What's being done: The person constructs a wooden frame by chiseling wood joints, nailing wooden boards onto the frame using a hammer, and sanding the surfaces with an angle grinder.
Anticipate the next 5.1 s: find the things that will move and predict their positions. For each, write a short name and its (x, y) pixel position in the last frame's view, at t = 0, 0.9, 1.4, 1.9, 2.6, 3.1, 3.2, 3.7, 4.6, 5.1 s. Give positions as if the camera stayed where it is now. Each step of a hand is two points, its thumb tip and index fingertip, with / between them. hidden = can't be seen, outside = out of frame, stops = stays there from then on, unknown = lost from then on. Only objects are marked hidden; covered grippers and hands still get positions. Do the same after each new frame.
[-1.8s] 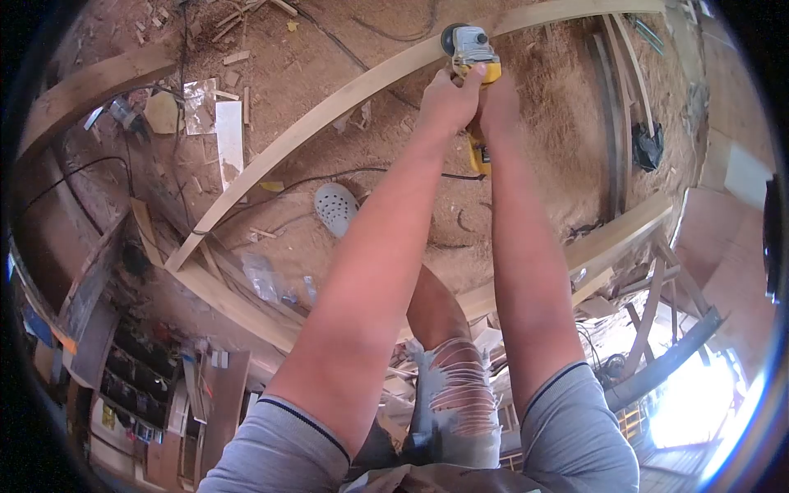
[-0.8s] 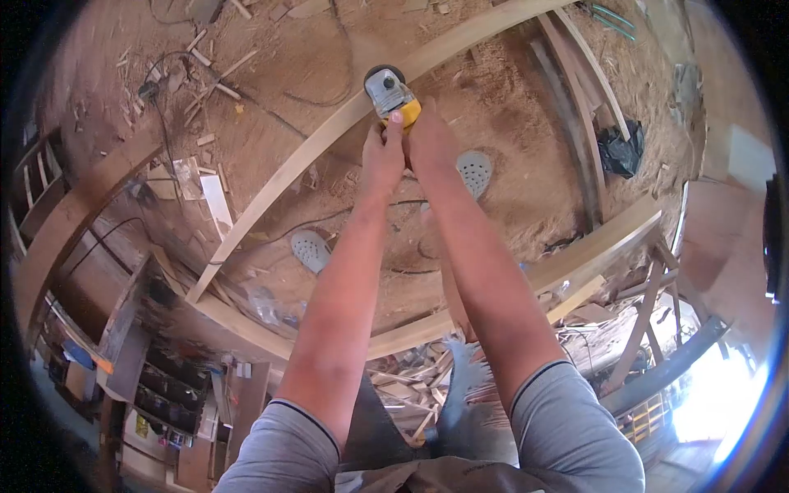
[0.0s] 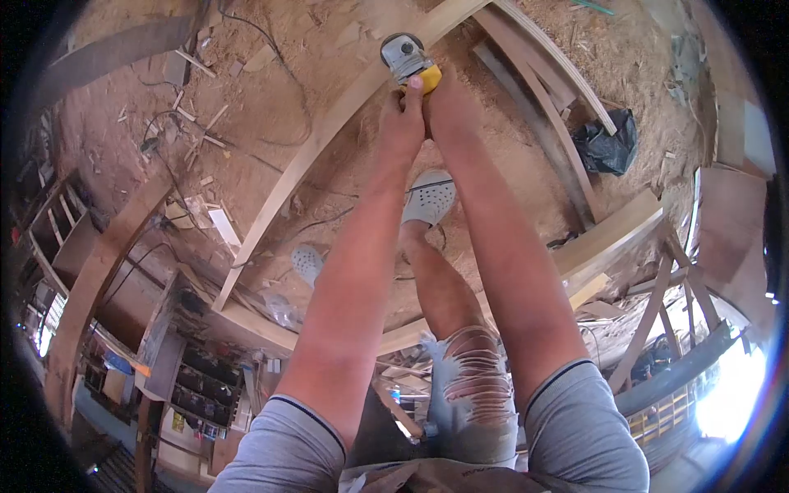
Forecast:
yellow angle grinder: (427, 81) (523, 0) outside outside outside (501, 49) (491, 54) (374, 42) (270, 92) (104, 48)
left hand: (413, 80)/(411, 95) outside/(491, 18) outside outside outside/(528, 5) (469, 38)/(470, 54) (463, 61)/(454, 71) (340, 194)/(311, 150) (226, 133)/(278, 140) (124, 69)/(98, 63)
right hand: (425, 85)/(441, 81) (514, 10)/(526, 13) outside outside outside/(558, 2) (481, 49)/(496, 39) (464, 54)/(486, 45) (357, 3)/(371, 16) (266, 26)/(280, 40) (403, 141)/(431, 113)

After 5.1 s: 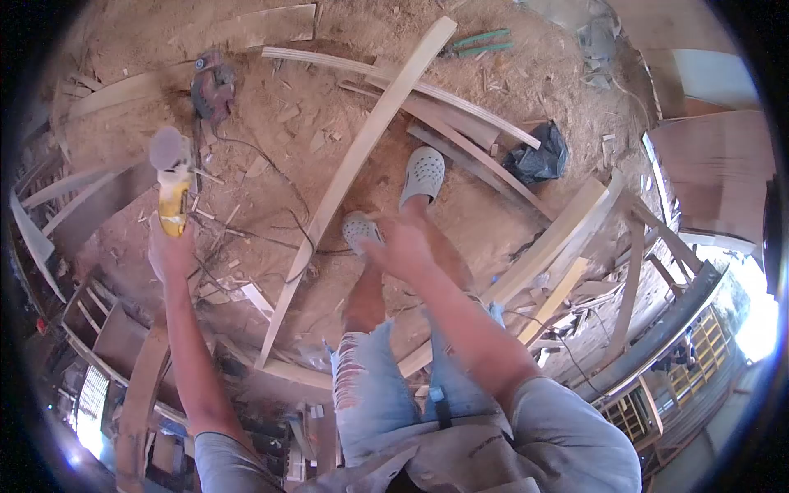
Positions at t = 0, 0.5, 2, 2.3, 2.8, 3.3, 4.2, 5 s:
yellow angle grinder: (173, 210) (295, 135) (304, 145) (304, 145) hidden hidden hidden hidden
red and black circular saw: hidden hidden hidden (438, 357) (438, 357) (438, 357) (438, 357) (426, 388)
left hand: (193, 221)/(167, 215) (306, 149)/(282, 147) (355, 394)/(354, 391) (383, 418)/(386, 413) (495, 428)/(501, 420) (489, 444)/(492, 438) (451, 457)/(452, 462) (460, 452)/(459, 457)
right hand: (362, 245)/(373, 222) (406, 253)/(411, 242) (357, 362)/(356, 358) (340, 419)/(337, 415) (375, 441)/(370, 439) (420, 441)/(422, 437) (412, 385)/(415, 382) (428, 406)/(424, 401)

